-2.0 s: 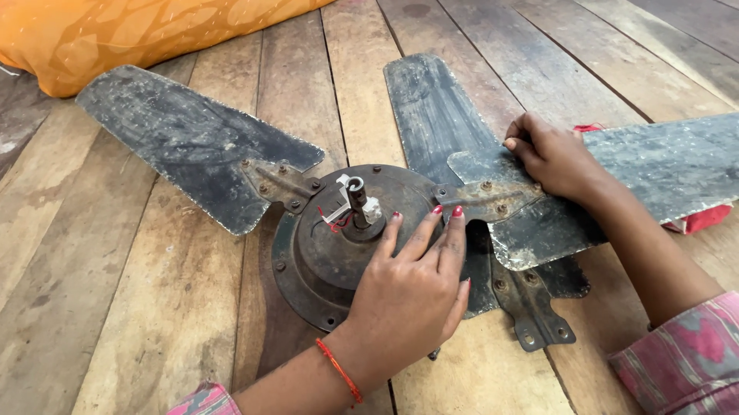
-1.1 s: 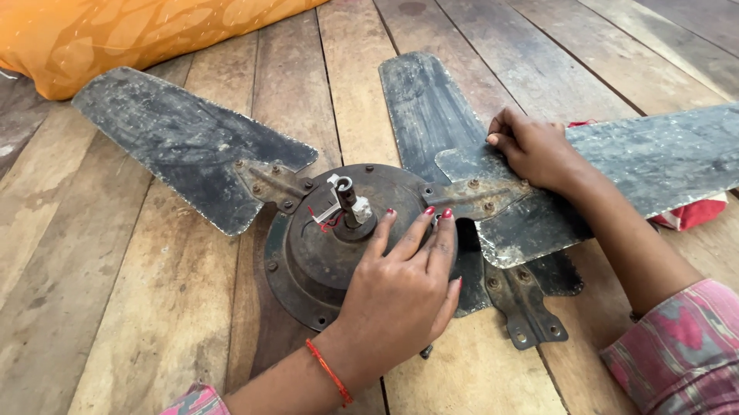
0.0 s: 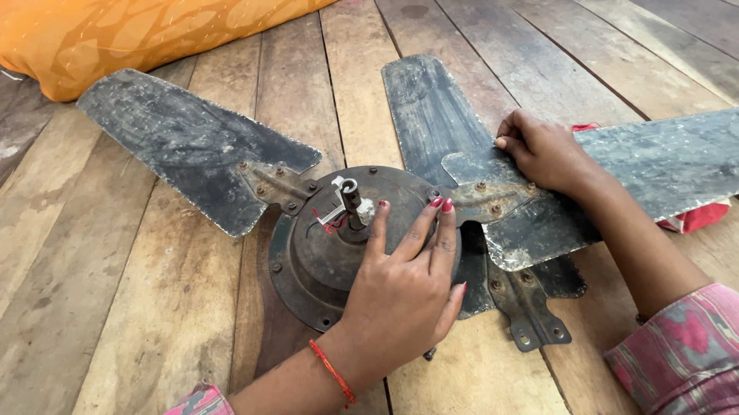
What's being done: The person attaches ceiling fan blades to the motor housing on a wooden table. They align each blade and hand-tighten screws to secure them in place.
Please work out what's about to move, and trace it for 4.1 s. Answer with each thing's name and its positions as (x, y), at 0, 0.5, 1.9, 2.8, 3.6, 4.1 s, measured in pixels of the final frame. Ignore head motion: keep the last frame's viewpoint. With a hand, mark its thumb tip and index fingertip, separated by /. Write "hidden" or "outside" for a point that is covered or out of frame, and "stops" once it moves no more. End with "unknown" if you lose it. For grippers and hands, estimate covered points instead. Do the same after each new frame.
left hand: (462, 290)/(445, 209) (462, 294)/(447, 212) (467, 295)/(434, 200) (463, 288)/(445, 202) (468, 290)/(441, 192) (468, 291)/(441, 193)
right hand: (499, 142)/(504, 137) (497, 140)/(502, 135) (448, 215)/(438, 200) (456, 213)/(438, 197) (454, 208)/(453, 194) (450, 218)/(472, 197)

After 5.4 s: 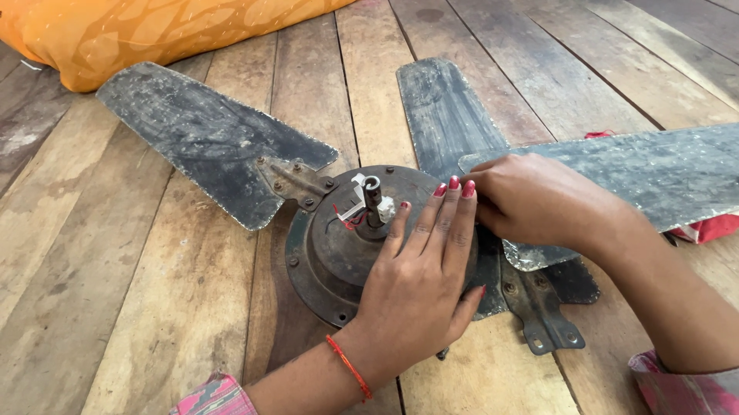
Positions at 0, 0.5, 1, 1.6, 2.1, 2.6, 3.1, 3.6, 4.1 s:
worn gray fan blade with bracket: (632, 184) (631, 185) (630, 184) (628, 178) (638, 181) (647, 179) (642, 178) stops
left hand: (483, 292)/(464, 191) (483, 293)/(463, 192) (484, 292)/(462, 189) (473, 282)/(461, 185) (475, 286)/(462, 187) (484, 291)/(469, 193) (481, 295)/(476, 201) (477, 299)/(476, 205) (477, 297)/(476, 207)
right hand: (472, 206)/(478, 203) (472, 212)/(485, 209) (472, 227)/(481, 217) (488, 288)/(489, 289) (516, 301)/(489, 289) (481, 215)/(474, 201) (486, 214)/(462, 206) (488, 212)/(462, 210) (486, 211)/(461, 202)

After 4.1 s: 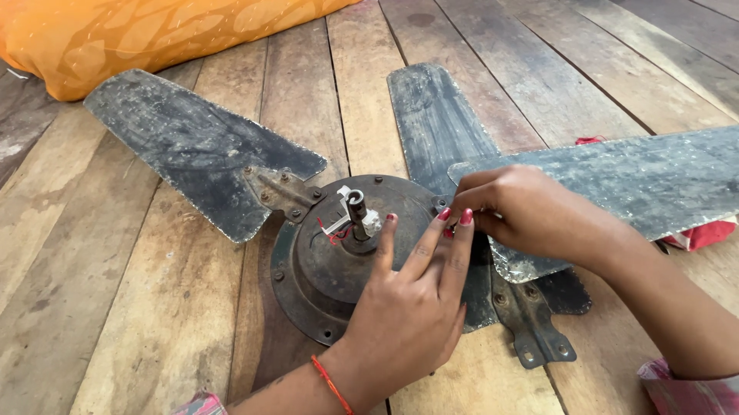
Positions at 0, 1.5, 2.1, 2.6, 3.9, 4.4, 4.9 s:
small dark screw: hidden hidden hidden hidden hidden (475, 175) (504, 145)
right hand: (473, 218)/(448, 210) (469, 222)/(447, 206) (483, 215)/(451, 217) (474, 219)/(450, 206) (465, 212)/(456, 203) (474, 177)/(475, 173) (513, 140)/(514, 139)

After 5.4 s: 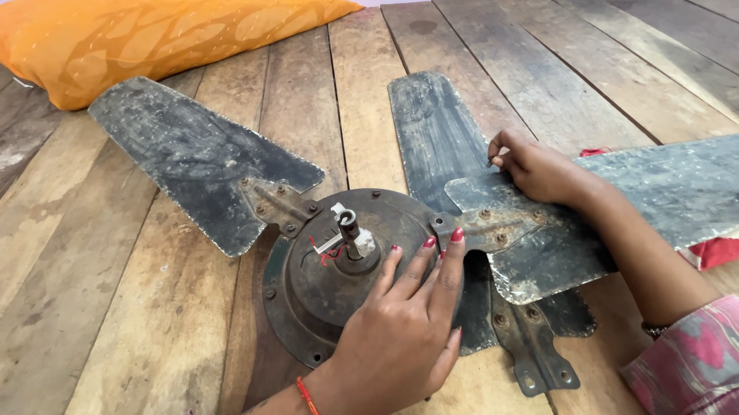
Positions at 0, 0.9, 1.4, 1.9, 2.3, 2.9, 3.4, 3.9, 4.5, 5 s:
worn gray fan blade with bracket: (627, 204) (614, 195) (610, 207) (603, 204) (603, 203) (603, 202) (603, 202) (598, 199) (593, 199) (589, 200)
small dark screw: (490, 165) (472, 165) hidden hidden hidden hidden hidden hidden hidden hidden
right hand: (504, 165)/(496, 156) (477, 165)/(476, 163) (460, 239)/(457, 225) (463, 242)/(450, 225) (459, 236)/(443, 220) (464, 236)/(442, 220) (460, 238)/(441, 224) (451, 243)/(440, 217) (440, 242)/(445, 234) (446, 240)/(456, 234)

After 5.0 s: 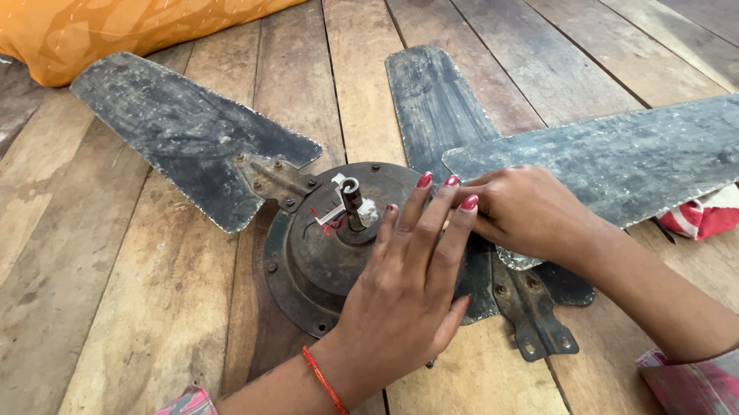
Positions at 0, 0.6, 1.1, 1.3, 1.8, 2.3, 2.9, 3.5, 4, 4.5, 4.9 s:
right hand: (449, 213)/(459, 207) (471, 223)/(466, 208) (468, 210)/(462, 207) (471, 209)/(460, 202) (458, 212)/(456, 199) (451, 214)/(463, 200) (470, 205)/(457, 196) (442, 208)/(446, 193) (477, 205)/(465, 195) (494, 201)/(463, 202) (489, 204)/(461, 190)

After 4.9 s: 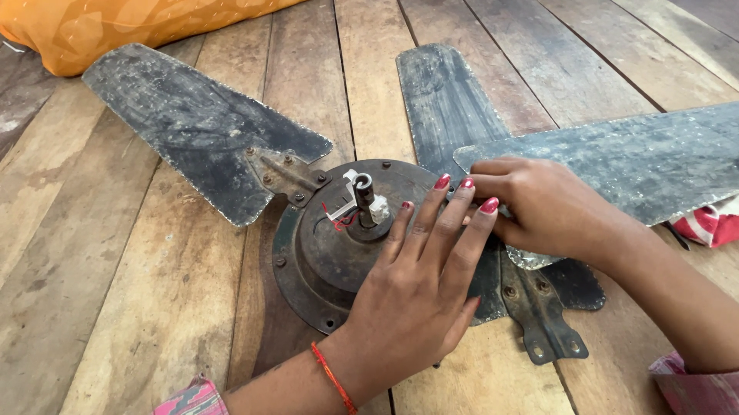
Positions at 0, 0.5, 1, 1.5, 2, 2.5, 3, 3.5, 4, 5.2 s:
left hand: (483, 308)/(484, 206) (483, 305)/(485, 207) (483, 309)/(485, 206) (481, 308)/(485, 207) (483, 307)/(486, 207) (483, 307)/(484, 206) (485, 308)/(489, 207) (498, 323)/(488, 205) (459, 398)/(520, 237) (492, 382)/(477, 192)
right hand: (497, 208)/(469, 192) (486, 209)/(469, 191) (494, 203)/(468, 189) (494, 214)/(465, 199) (484, 205)/(461, 190) (476, 212)/(466, 202) (478, 222)/(462, 198) (511, 287)/(509, 287) (481, 366)/(463, 334) (470, 368)/(495, 376)

